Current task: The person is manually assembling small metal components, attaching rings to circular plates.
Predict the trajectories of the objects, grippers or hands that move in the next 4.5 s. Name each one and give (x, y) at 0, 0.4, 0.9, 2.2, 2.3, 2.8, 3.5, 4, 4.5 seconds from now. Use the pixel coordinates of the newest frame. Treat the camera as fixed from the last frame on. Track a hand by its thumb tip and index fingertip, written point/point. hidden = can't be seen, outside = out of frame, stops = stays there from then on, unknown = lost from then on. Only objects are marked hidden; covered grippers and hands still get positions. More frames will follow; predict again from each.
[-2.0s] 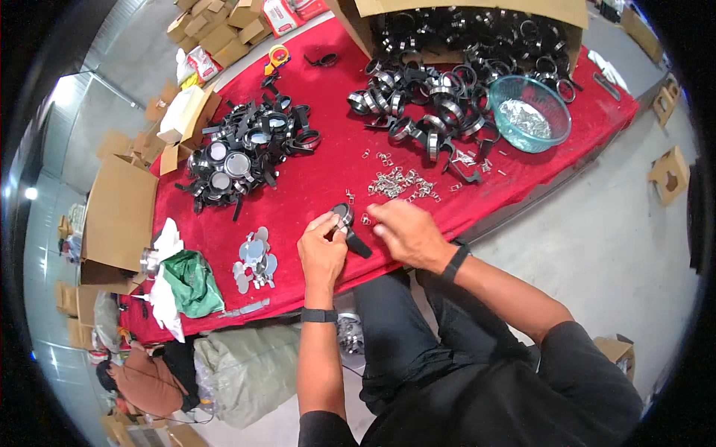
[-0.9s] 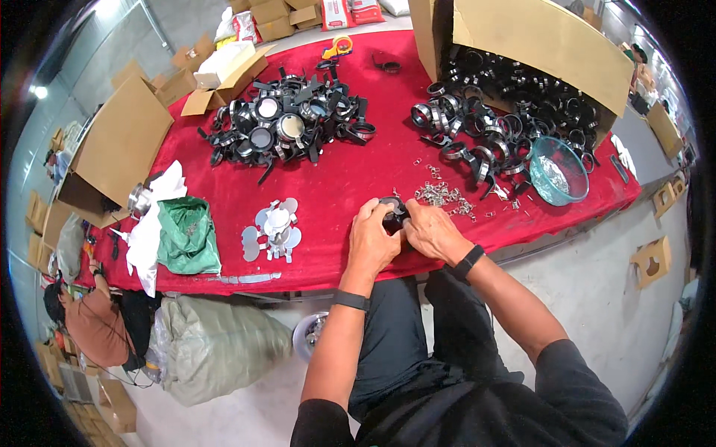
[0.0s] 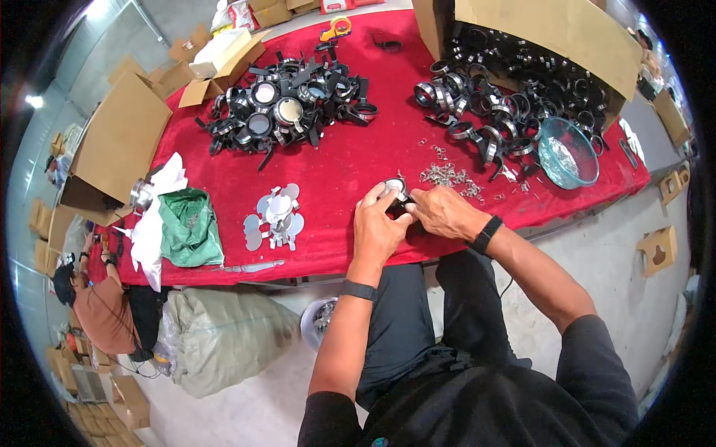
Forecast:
metal ring with black handle: hidden hidden hidden hidden hidden hidden (508, 132) (405, 193) (398, 191)
metal ring with black handle: hidden hidden hidden hidden hidden (486, 150) (466, 145) stops
flat black hand tool: hidden (438, 196) (416, 213) (366, 76) (383, 130) (492, 164) (516, 153) (440, 156) (509, 166)
left hand: (407, 213)/(392, 189) (401, 222)/(382, 187) (395, 225)/(381, 187) (375, 227)/(360, 211) (376, 226)/(361, 209) (367, 225)/(356, 212) (373, 223)/(359, 210) (416, 216)/(382, 173) (396, 211)/(388, 197)
right hand: (410, 208)/(419, 204) (438, 203)/(434, 201) (413, 221)/(413, 207) (352, 85)/(359, 84) (371, 134)/(373, 130) (478, 169)/(494, 167) (506, 147)/(517, 146) (463, 162)/(466, 160) (504, 173)/(510, 159)

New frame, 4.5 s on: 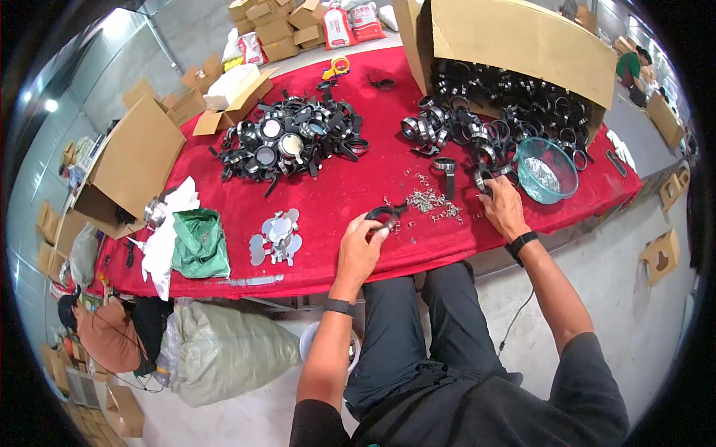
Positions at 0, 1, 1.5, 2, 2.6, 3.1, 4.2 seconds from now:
round metal lid plate: hidden (284, 226) (296, 225) (376, 217) (426, 194) (403, 197) (376, 214)
flat black hand tool: (487, 188) (391, 227) (396, 230) (387, 238) (440, 207) (423, 198) (394, 212)
left hand: (383, 231)/(376, 219) (285, 229)/(276, 216) (301, 237)/(299, 230) (347, 228)/(357, 225) (356, 224)/(347, 215) (389, 227)/(383, 221) (380, 226)/(364, 215)
right hand: (483, 194)/(487, 181) (383, 232)/(396, 227) (385, 236)/(401, 229) (368, 236)/(371, 245) (427, 215)/(433, 213) (416, 206)/(420, 200) (388, 216)/(392, 211)

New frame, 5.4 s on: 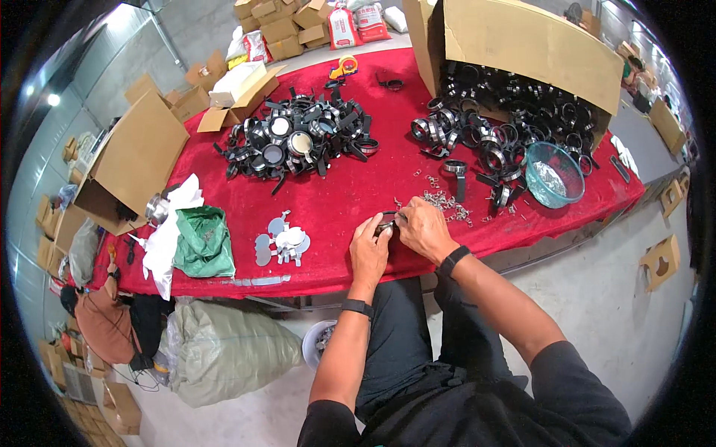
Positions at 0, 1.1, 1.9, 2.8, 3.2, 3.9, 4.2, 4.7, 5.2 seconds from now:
round metal lid plate: (388, 216) (386, 218) (386, 219) (383, 219) (372, 213) (372, 215) (373, 213) (383, 212) (383, 211)
flat black hand tool: hidden hidden hidden (407, 208) (394, 205) (450, 207) (423, 223) (424, 216) (402, 218)
left hand: (388, 229)/(378, 213) (386, 231)/(374, 213) (386, 231)/(380, 216) (382, 231)/(376, 218) (365, 228)/(364, 213) (382, 243)/(367, 216) (383, 241)/(369, 215) (394, 240)/(380, 213) (385, 225)/(383, 211)
right hand: (399, 219)/(402, 218) (401, 225)/(403, 222) (400, 228)/(402, 227) (394, 211)/(407, 223) (376, 213)/(380, 220) (439, 218)/(441, 216) (422, 229)/(419, 221) (416, 221)/(416, 219) (394, 221)/(395, 216)

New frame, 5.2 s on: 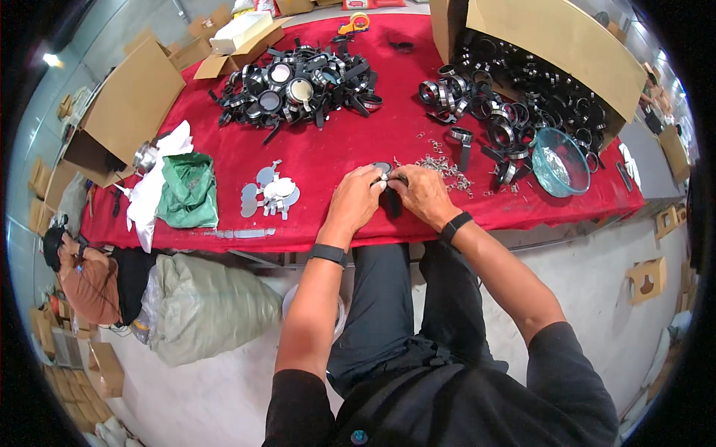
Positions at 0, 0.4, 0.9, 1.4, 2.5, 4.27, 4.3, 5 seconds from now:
flat black hand tool: (401, 180) (404, 182) (399, 185) (395, 185) (413, 183) hidden hidden (493, 184)
right hand: (391, 182)/(393, 176) (395, 183)/(393, 177) (396, 182)/(395, 177) (392, 183)/(390, 178) (398, 185)/(395, 177) (454, 196)/(448, 192) (452, 197)/(446, 194) (439, 180)/(438, 174)

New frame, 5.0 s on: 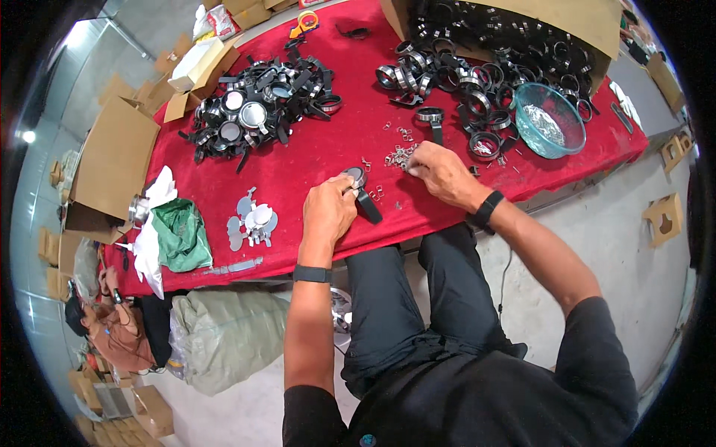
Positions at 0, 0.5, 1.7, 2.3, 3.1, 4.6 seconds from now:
flat black hand tool: (473, 171) (473, 171) (473, 171) (473, 171) (473, 171) (385, 182)
left hand: (350, 192)/(351, 180) (350, 194)/(349, 181) (347, 194)/(346, 181) (345, 194)/(345, 181) (346, 196)/(345, 181) (383, 202)/(357, 176)
right hand: (414, 171)/(411, 165) (382, 181)/(378, 180) (360, 183)/(360, 188) (358, 182)/(360, 189) (360, 201)/(358, 191) (394, 182)/(390, 178)

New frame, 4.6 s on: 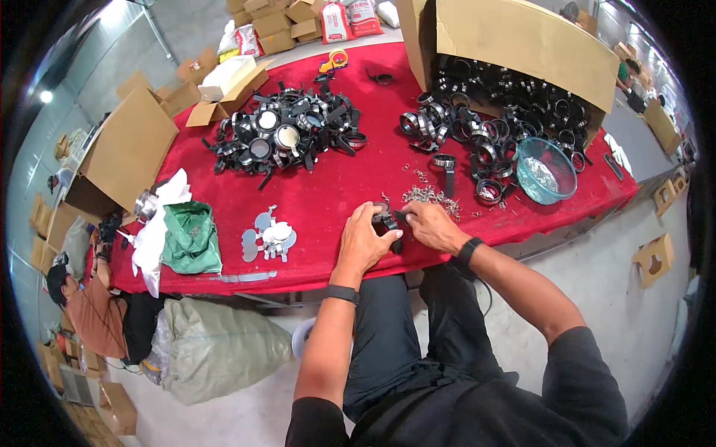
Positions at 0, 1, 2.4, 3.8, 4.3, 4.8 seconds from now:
flat black hand tool: (403, 215) hidden (434, 212) (422, 229) hidden hidden
left hand: (398, 233)/(377, 207) (381, 226)/(376, 210) (378, 220)/(374, 207) (396, 235)/(377, 207) (398, 233)/(379, 205) (397, 226)/(383, 205)
right hand: (409, 216)/(405, 213) (381, 220)/(394, 224) (386, 212)/(386, 219) (432, 230)/(427, 224) (425, 220)/(426, 215) (395, 216)/(401, 207)

